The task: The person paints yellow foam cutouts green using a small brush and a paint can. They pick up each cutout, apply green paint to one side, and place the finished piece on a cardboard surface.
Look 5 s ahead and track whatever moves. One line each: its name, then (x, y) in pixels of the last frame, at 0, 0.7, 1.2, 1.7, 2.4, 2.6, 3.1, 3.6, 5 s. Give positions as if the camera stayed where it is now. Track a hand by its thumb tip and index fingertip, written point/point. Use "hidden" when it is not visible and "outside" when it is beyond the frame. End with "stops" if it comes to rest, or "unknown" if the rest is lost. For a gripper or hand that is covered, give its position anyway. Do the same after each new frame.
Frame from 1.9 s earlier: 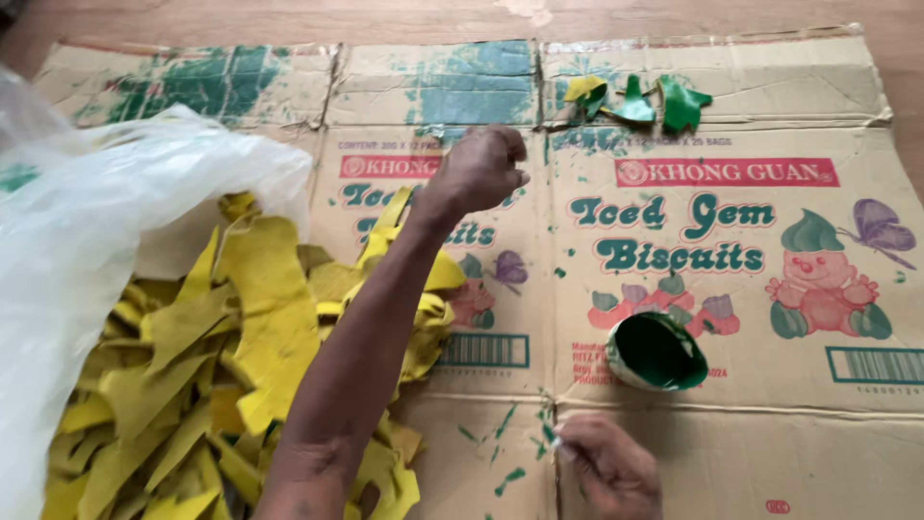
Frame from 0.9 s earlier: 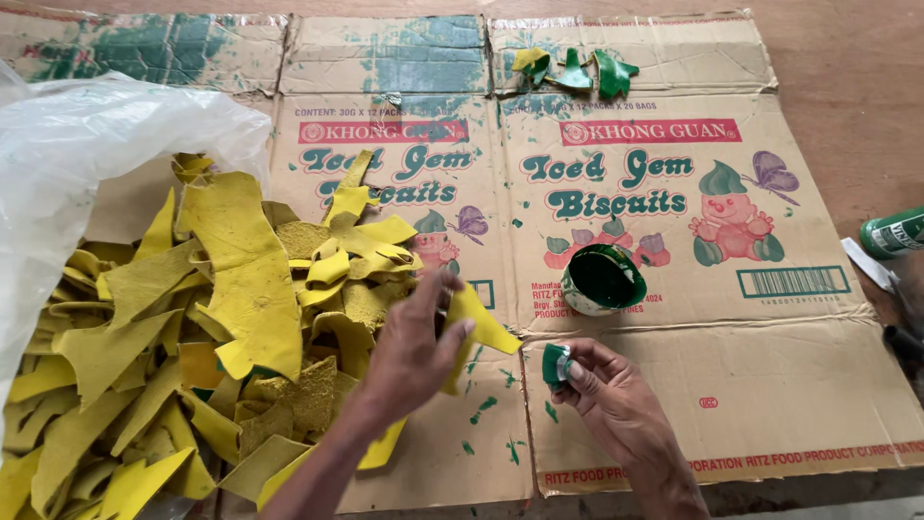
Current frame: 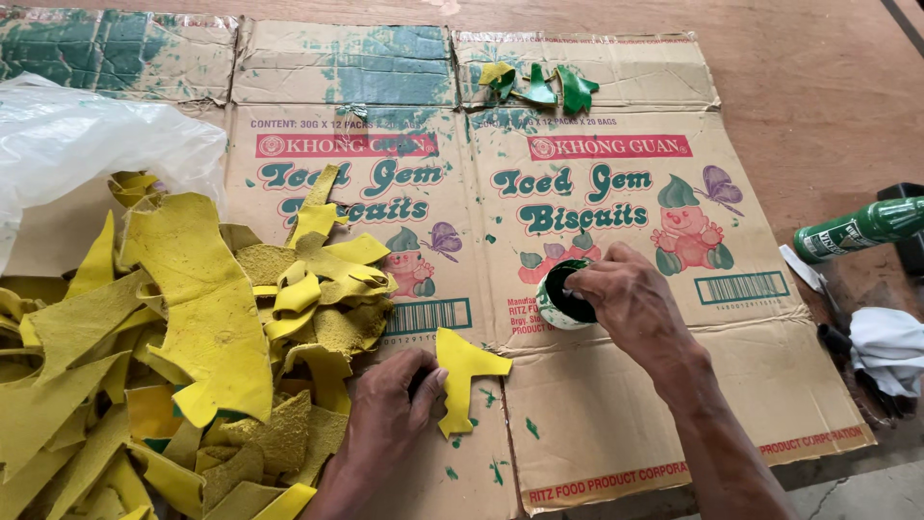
small paint-soaked sponge brush: hidden hidden (591, 283) (441, 346) (501, 368) (462, 344) (499, 394) (453, 349) (491, 365)
left hand: (442, 374)/(432, 374) (450, 402)/(444, 357) (452, 406)/(441, 363) (443, 427)/(446, 393) (452, 434)/(452, 402) (462, 446)/(450, 408) (454, 434)/(448, 400) (442, 454)/(441, 408) (443, 465)/(446, 423)
right hand: (587, 294)/(569, 284) (585, 294)/(569, 290) (604, 281)/(594, 271) (464, 358)/(442, 344) (524, 372)/(505, 364) (483, 347)/(466, 337) (522, 393)/(494, 382) (470, 356)/(459, 342) (506, 366)/(495, 353)

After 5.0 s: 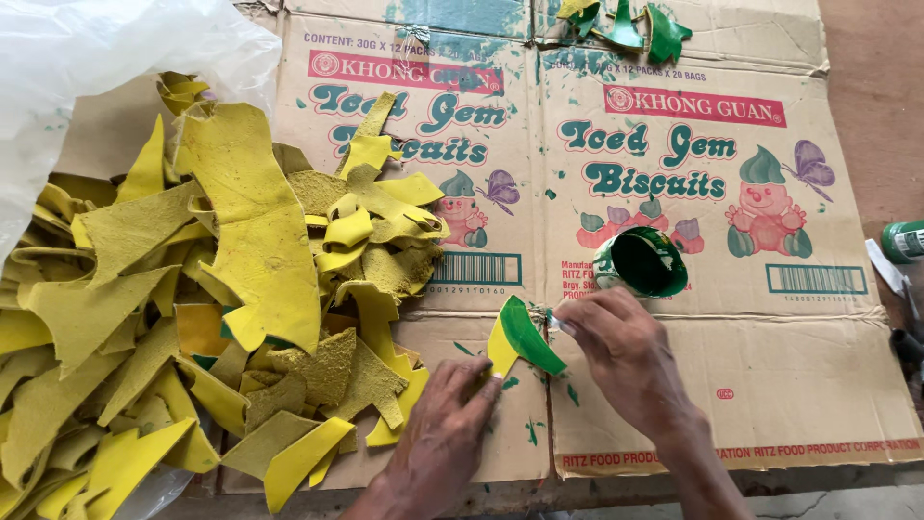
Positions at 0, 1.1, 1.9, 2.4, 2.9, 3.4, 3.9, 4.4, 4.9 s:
small paint-soaked sponge brush: (553, 324) (497, 411) (502, 411) (499, 354) (518, 402) (519, 416) (528, 393) (493, 312) (482, 357)
T-shaped foam cutout: (517, 338) (518, 347) (516, 347) (507, 356) (515, 349) (513, 348) (511, 351) (500, 353) (496, 356)
left hand: (488, 413)/(496, 374) (464, 358)/(524, 293) (489, 342)/(555, 277) (488, 340)/(545, 283) (486, 338)/(548, 280) (483, 335)/(545, 276) (481, 333)/(539, 265) (459, 394)/(462, 383) (484, 435)/(472, 421)
right hand: (569, 327)/(560, 312) (538, 438)/(500, 407) (537, 424)/(508, 398) (526, 371)/(499, 346) (544, 424)/(516, 400) (546, 416)/(519, 395) (544, 404)/(524, 387) (510, 324)/(496, 306) (500, 370)/(487, 352)

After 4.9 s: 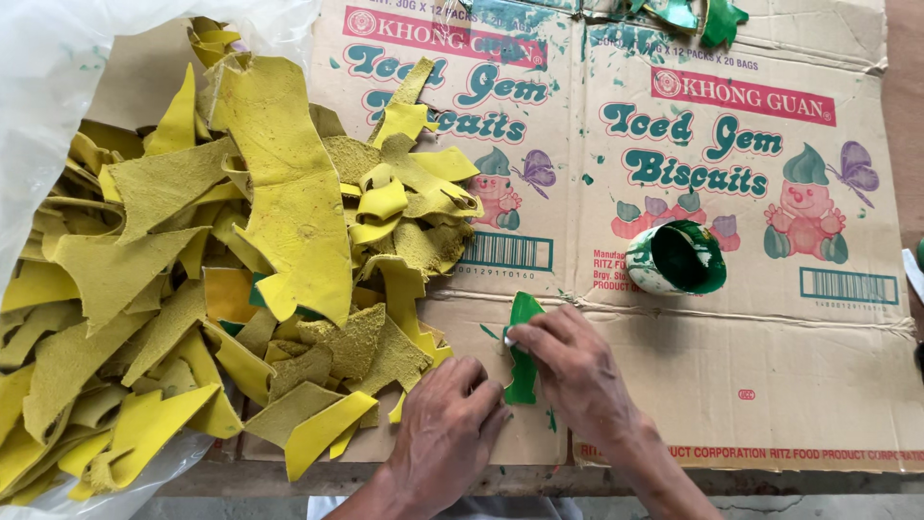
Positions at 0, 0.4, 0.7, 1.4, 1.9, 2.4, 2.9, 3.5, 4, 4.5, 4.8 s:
small paint-soaked sponge brush: (508, 335) (511, 382) (520, 411) (514, 364) (528, 300) (598, 378) (531, 376) (580, 374) (555, 326) (515, 325) (527, 320)
T-shaped foam cutout: (523, 335) (536, 325) (538, 329) (527, 325) (532, 332) (542, 331) (542, 328) (561, 315) (664, 69) outside outside
left hand: (507, 414)/(495, 399) (480, 327)/(510, 286) (488, 298)/(516, 255) (495, 304)/(519, 240) (499, 307)/(518, 238) (495, 309)/(523, 241) (492, 311)/(526, 240) (532, 362)/(525, 261) (604, 116)/outside outside outside
right hand: (526, 350)/(514, 331) (546, 405)/(519, 376) (549, 409)/(525, 391) (537, 374)/(517, 354) (560, 314)/(540, 301) (615, 374)/(589, 359) (549, 391)/(533, 370) (584, 387)/(590, 370) (560, 341)/(567, 325) (520, 317)/(527, 306) (511, 324)/(517, 312)

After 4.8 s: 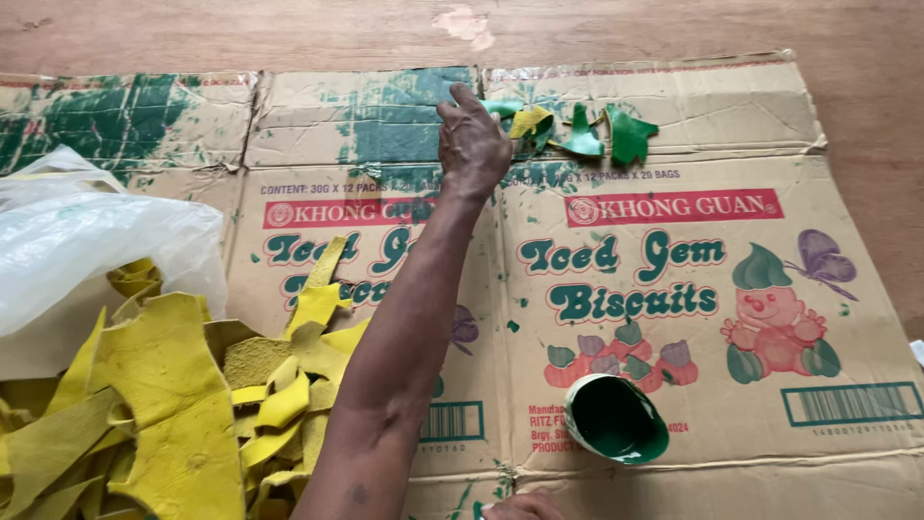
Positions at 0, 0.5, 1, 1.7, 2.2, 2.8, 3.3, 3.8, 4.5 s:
small paint-soaked sponge brush: (481, 507) (482, 515) outside outside (611, 428) (612, 427) (612, 426) (604, 416) (607, 413)
T-shaped foam cutout: (500, 110) (479, 121) stops
wide foam strip cutout: (318, 306) (318, 306) (345, 305) (398, 301) (506, 499) stops
long narrow yellow foam strip: (328, 263) (328, 263) (351, 248) (318, 178) (332, 193) stops
left hand: (497, 127)/(460, 92) (429, 237)/(432, 218) (389, 354)/(375, 321) (346, 312)/(345, 300) (472, 512)/(480, 465) outside/(453, 488) outside/(451, 488) outside/(451, 493) (463, 503)/(458, 467)
right hand: (483, 494)/(484, 482) outside/(492, 508) outside outside (625, 431)/(621, 421) (616, 423)/(603, 418) (615, 423)/(605, 406) (610, 427)/(616, 409) (616, 414)/(608, 397)

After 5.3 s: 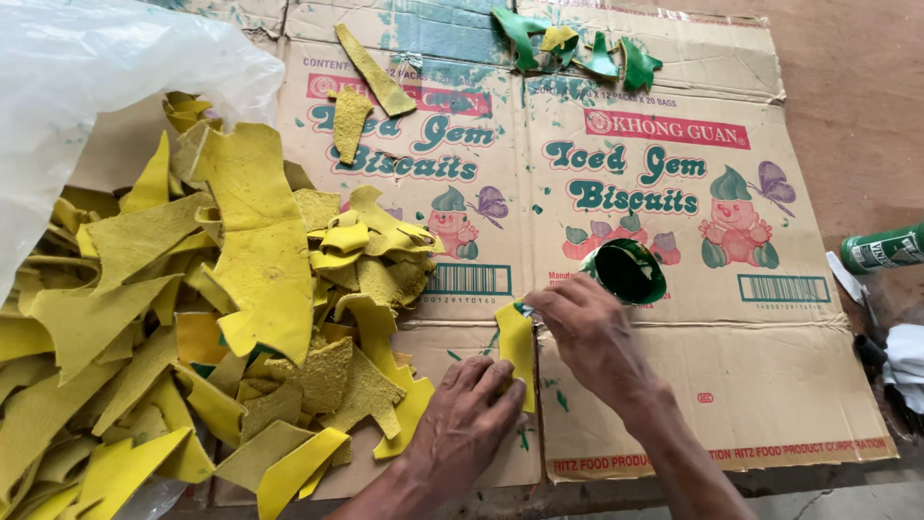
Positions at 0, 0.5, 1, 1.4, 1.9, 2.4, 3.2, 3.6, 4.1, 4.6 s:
small paint-soaked sponge brush: (525, 309) (514, 334) (523, 417) (541, 329) (513, 310) (508, 312) (508, 333) (504, 331) (514, 394) (515, 396)
left hand: (518, 418)/(520, 382) (515, 418)/(496, 373) (498, 409)/(489, 374) (499, 402)/(502, 367) (493, 398)/(496, 369) (494, 398)/(495, 369) (494, 398)/(493, 374) (494, 403)/(481, 352) (473, 334)/(516, 304) (507, 300)/(537, 305)
right hand: (540, 307)/(532, 294) (540, 351)/(518, 330) (553, 443)/(525, 410) (551, 338)/(549, 324) (522, 317)/(520, 304) (525, 328)/(509, 305) (525, 342)/(507, 320) (524, 351)/(508, 327) (543, 414)/(515, 382) (542, 416)/(514, 385)

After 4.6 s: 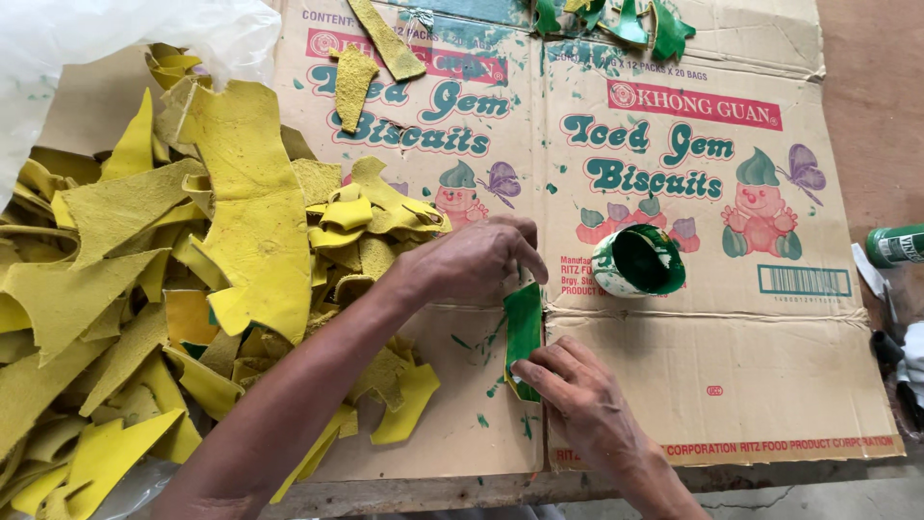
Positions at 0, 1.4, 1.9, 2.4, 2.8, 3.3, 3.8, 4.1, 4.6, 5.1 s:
small paint-soaked sponge brush: (515, 376) (523, 300) (523, 372) (554, 348) (510, 323) (521, 410) (532, 308) (524, 318) (542, 435) (502, 317)
wide foam strip cutout: (523, 334) (520, 343) (520, 337) (524, 344) (522, 352) (521, 343) (523, 349) (525, 349) (524, 348) (520, 357)
left hand: (512, 276)/(543, 283) (503, 294)/(534, 277) (515, 290)/(534, 289) (498, 307)/(533, 285) (508, 299)/(529, 292) (515, 289)/(533, 290) (516, 293)/(529, 279) (505, 301)/(536, 279) (517, 290)/(539, 291) (491, 300)/(510, 279)
right hand: (542, 396)/(516, 364) (541, 311)/(522, 289) (554, 401)/(528, 364) (561, 361)/(555, 341) (531, 337)/(511, 312) (550, 445)/(521, 403) (546, 315)/(534, 296) (545, 335)/(524, 309) (569, 442)/(545, 414) (522, 325)/(503, 305)

